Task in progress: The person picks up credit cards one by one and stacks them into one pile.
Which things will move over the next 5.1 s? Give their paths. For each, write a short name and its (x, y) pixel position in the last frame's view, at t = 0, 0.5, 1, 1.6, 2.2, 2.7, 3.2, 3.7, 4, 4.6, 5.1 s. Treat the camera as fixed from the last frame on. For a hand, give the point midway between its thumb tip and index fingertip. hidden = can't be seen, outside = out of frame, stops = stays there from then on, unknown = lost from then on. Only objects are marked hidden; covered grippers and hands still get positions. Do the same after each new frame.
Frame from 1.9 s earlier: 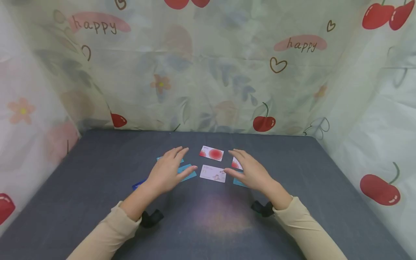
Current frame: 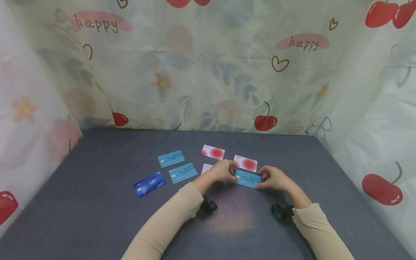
teal VIP card: (248, 179) (248, 180) (248, 179) (248, 179) (247, 177) (244, 174) (238, 173) (230, 174) (225, 175) (217, 178) (212, 180)
left hand: (236, 172) (236, 175) (237, 174) (237, 174) (236, 172) (233, 170) (227, 169) (219, 170) (214, 172) (206, 174) (201, 177)
right hand: (255, 179) (255, 180) (255, 180) (255, 180) (254, 178) (251, 175) (245, 173) (238, 173) (234, 174) (225, 177) (221, 179)

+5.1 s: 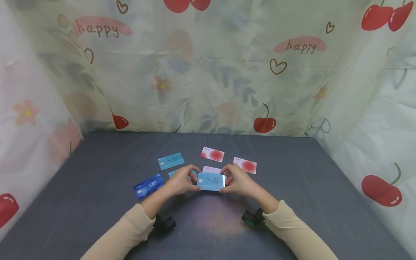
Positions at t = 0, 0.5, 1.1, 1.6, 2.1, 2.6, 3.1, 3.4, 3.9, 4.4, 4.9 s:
teal VIP card: (211, 181) (207, 185) (204, 190) stops
left hand: (201, 179) (196, 182) (195, 187) (194, 190) (195, 190) (194, 190) (194, 191) (195, 191) (195, 190) (194, 190) (197, 181)
right hand: (220, 180) (216, 184) (214, 188) (213, 191) (213, 190) (214, 191) (214, 191) (214, 191) (214, 191) (214, 191) (218, 184)

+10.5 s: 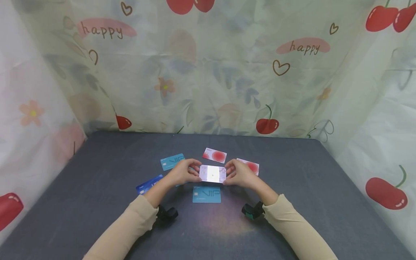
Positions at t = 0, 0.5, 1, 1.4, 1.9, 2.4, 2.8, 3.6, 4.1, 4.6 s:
pale pink illustrated card: (213, 174) (212, 174) (212, 175) (210, 177) (209, 178) (208, 180) (207, 182) (207, 187) (207, 189) (206, 191)
left hand: (201, 170) (200, 171) (200, 172) (199, 174) (198, 175) (197, 177) (196, 179) (195, 184) (196, 187) (196, 189)
right hand: (224, 173) (223, 173) (223, 174) (222, 175) (221, 176) (220, 179) (220, 181) (220, 185) (220, 188) (219, 190)

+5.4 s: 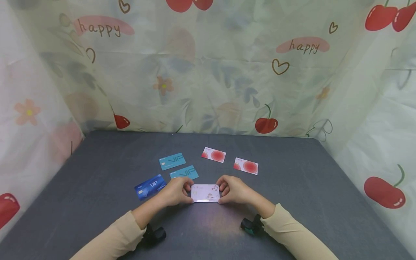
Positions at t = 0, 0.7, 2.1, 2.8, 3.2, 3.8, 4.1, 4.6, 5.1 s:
left hand: (195, 191) (195, 191) (196, 191) (196, 191) (195, 188) (203, 176) (210, 170) (222, 167) (231, 164)
right hand: (217, 191) (218, 192) (217, 192) (217, 192) (218, 189) (229, 178) (236, 173) (248, 169) (254, 168)

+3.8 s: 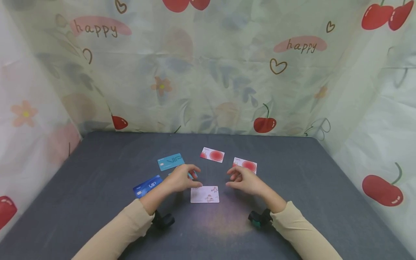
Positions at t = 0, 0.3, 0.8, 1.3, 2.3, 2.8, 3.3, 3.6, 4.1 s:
left hand: (202, 177) (209, 171) (221, 167) (229, 164) (234, 163) (235, 163) (236, 162) (236, 162) (232, 160)
right hand: (228, 178) (235, 173) (247, 169) (253, 168) (254, 167) (253, 167) (253, 167) (253, 166) (251, 164)

